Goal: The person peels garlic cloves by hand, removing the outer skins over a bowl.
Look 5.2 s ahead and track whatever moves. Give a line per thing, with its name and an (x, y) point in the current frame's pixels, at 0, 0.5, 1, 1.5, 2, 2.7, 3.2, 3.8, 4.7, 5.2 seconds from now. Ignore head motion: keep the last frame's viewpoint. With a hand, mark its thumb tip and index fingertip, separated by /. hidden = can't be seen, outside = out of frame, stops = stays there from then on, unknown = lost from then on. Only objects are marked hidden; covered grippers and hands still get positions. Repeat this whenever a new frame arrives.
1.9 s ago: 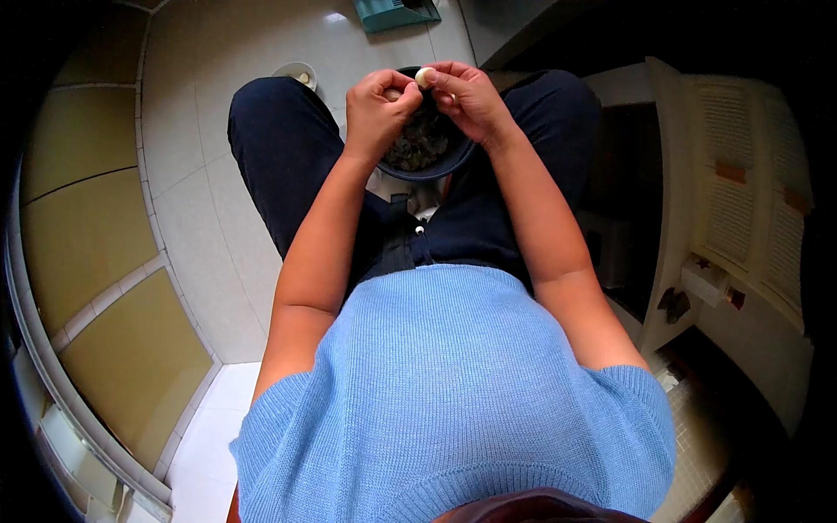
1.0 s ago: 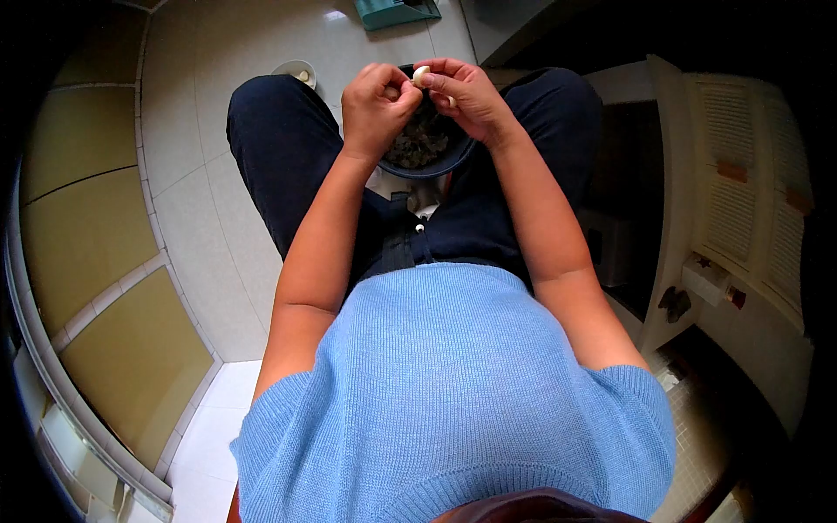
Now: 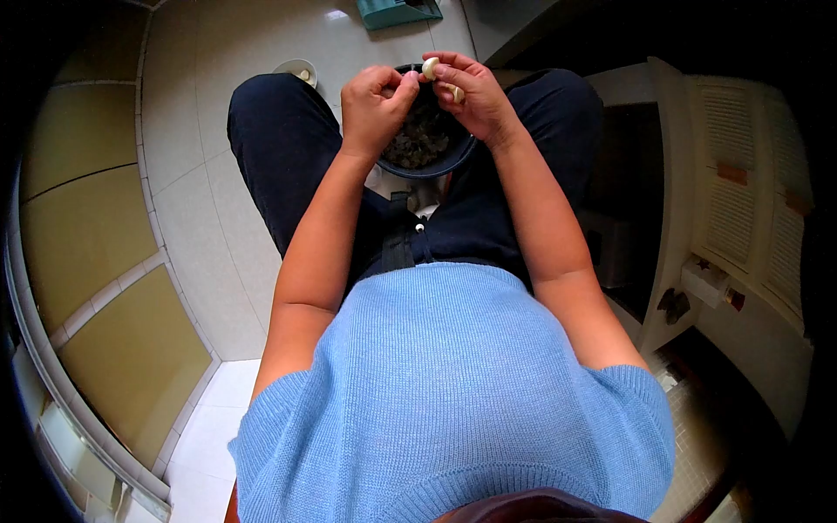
left hand: (414, 79)/(401, 83) (425, 80)/(415, 73) (414, 72)/(410, 72) (420, 78)/(416, 70) (420, 77)/(415, 67) (417, 80)/(412, 77) (417, 84)/(411, 80) (413, 77)/(405, 76) (393, 74)/(387, 74) (416, 82)/(411, 76)
right hand: (439, 66)/(427, 59) (437, 70)/(424, 62) (432, 73)/(419, 63) (437, 72)/(420, 61) (434, 70)/(413, 66) (432, 72)/(419, 71) (426, 74)/(417, 75) (430, 73)/(413, 73) (440, 67)/(419, 68) (446, 59)/(431, 69)

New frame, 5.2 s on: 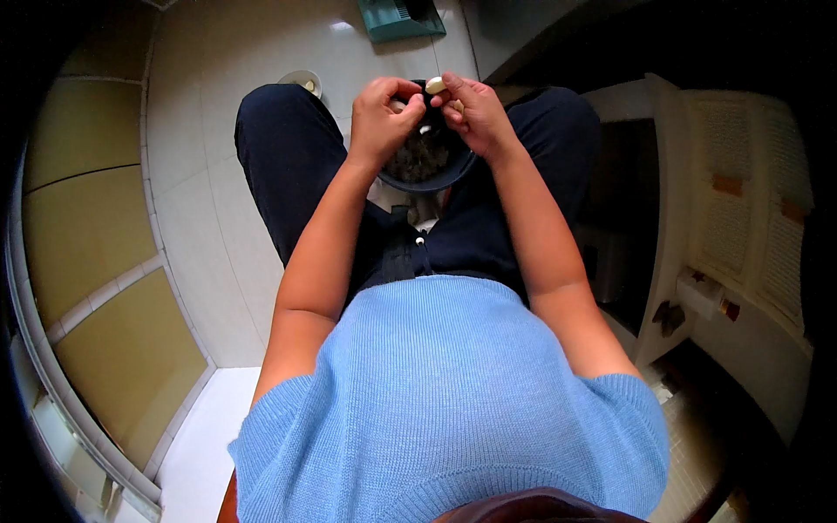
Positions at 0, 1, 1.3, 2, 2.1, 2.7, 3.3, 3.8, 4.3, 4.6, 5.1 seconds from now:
pale garlic clove: (435, 85) (429, 102) (430, 96) (426, 93) (427, 93) (428, 88) (422, 96) (422, 99) (424, 94) stops
right hand: (450, 76)/(435, 85) (433, 87)/(428, 105) (439, 81)/(430, 97) (438, 84)/(422, 92) (438, 84)/(422, 92) (439, 83)/(428, 84) (429, 92)/(420, 93) (431, 93)/(421, 95) (433, 90)/(422, 91) (438, 85)/(429, 86) (433, 88)/(424, 91)

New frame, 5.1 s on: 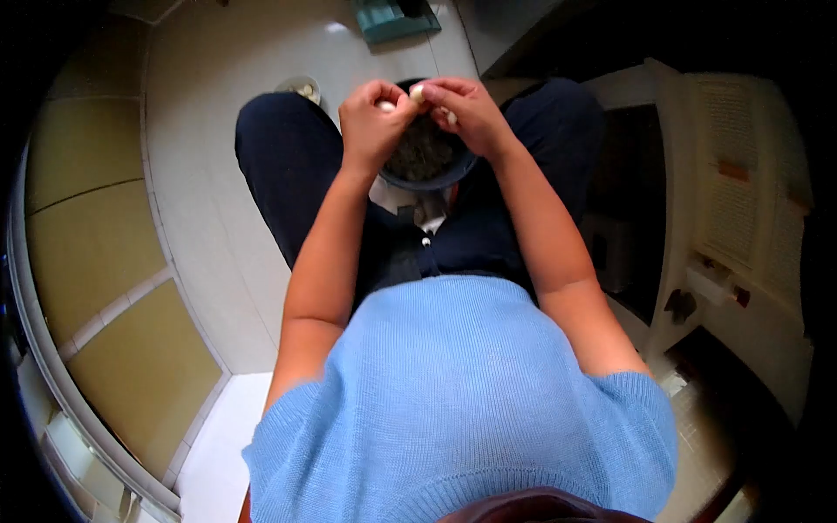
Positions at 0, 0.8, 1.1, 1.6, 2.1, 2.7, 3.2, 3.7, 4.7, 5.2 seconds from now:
pale garlic clove: (417, 93) (421, 96) (419, 111) (413, 102) (416, 105) (408, 95) (418, 102) (425, 113) (419, 105) (421, 108)
left hand: (408, 96)/(401, 101) (420, 100)/(419, 97) (423, 111)/(418, 111) (419, 104)/(412, 104) (423, 106)/(416, 105) (405, 99)/(407, 94) (420, 105)/(418, 98) (424, 115)/(425, 108) (418, 109)/(415, 103) (416, 115)/(413, 108)
right hand: (429, 88)/(420, 91) (440, 104)/(429, 102) (425, 111)/(421, 110) (426, 103)/(426, 105) (429, 106)/(430, 105) (429, 105)/(429, 105) (425, 101)/(419, 95) (428, 110)/(433, 117) (427, 101)/(424, 102) (426, 105)/(425, 105)

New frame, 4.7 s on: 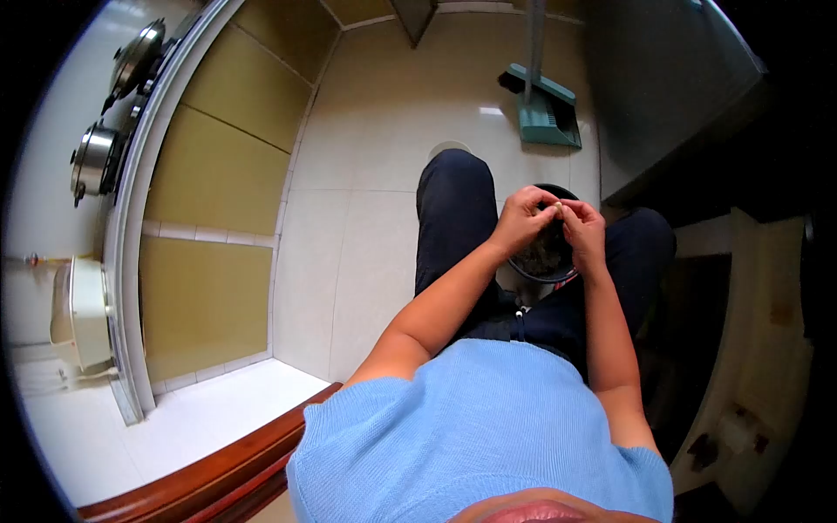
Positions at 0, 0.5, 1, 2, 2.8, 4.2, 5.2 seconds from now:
left hand: (558, 209)/(557, 204) (555, 213)/(554, 207) (557, 217)/(555, 212) (556, 211)/(558, 206) (560, 220)/(562, 214) (548, 197)/(551, 195) (547, 199)/(553, 181)
right hand: (564, 206)/(562, 206) (562, 209)/(561, 209) (563, 211)/(565, 215) (564, 212)/(564, 212) (564, 215)/(568, 223) (574, 205)/(562, 208) (565, 209)/(557, 208)

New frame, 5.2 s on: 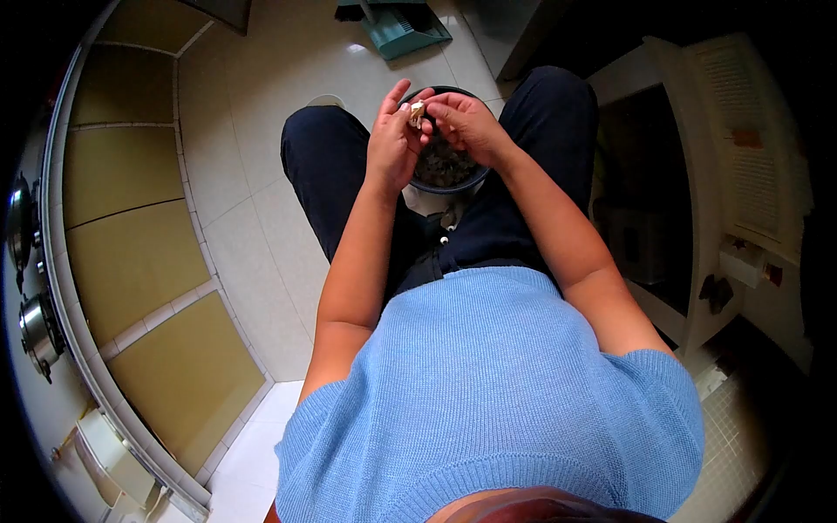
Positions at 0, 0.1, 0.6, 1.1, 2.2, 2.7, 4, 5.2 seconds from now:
garlic clove with papery skin: (417, 114) (419, 115) (427, 108) (425, 106) (442, 108) (411, 115) (453, 95) (427, 108)
left hand: (410, 107)/(411, 84) (411, 105)/(416, 85) (426, 106)/(435, 106) (431, 112)/(425, 96) (443, 113)/(446, 129) (404, 113)/(422, 130) (429, 111)/(424, 116) (432, 114)/(432, 101)
right hand: (436, 107)/(428, 110) (427, 112)/(423, 116) (433, 103)/(433, 113) (436, 104)/(429, 97) (451, 109)/(445, 126) (419, 106)/(420, 127) (461, 95)/(455, 87) (439, 110)/(436, 109)

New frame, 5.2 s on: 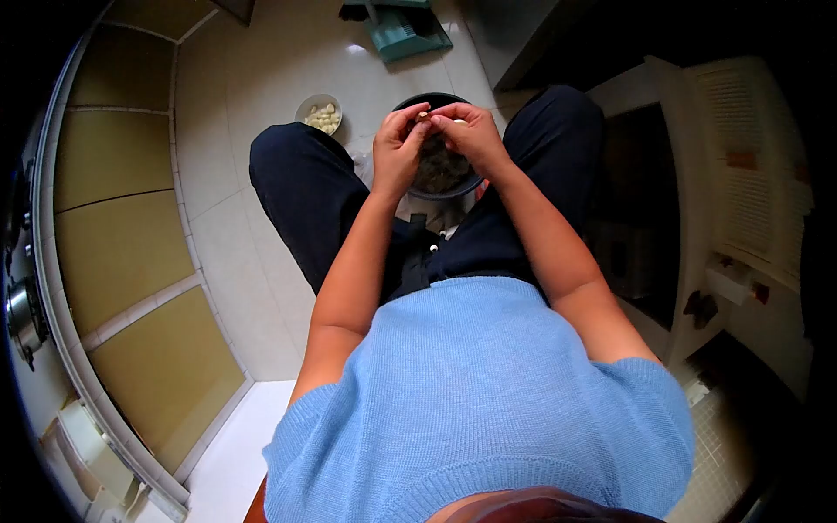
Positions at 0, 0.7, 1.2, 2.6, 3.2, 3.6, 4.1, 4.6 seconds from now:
pale garlic clove: (459, 122) (462, 124) (464, 129) (477, 118) (469, 120) (467, 119) (470, 117) (475, 115)
garlic clove with papery skin: (424, 115) (428, 120) (439, 125) (409, 103) (420, 112) (437, 120) (435, 117) (422, 109)
left hand: (428, 122)/(429, 108) (430, 128)/(429, 118) (441, 136)/(441, 125) (408, 107)/(408, 93) (421, 113)/(422, 102) (437, 124)/(437, 113) (439, 122)/(441, 111) (423, 112)/(425, 98)
right hand: (436, 118)/(432, 117) (438, 125)/(436, 128) (442, 129)/(447, 132) (456, 116)/(456, 120) (444, 118)/(446, 119) (444, 116)/(443, 117) (447, 111)/(446, 115) (453, 108)/(451, 111)

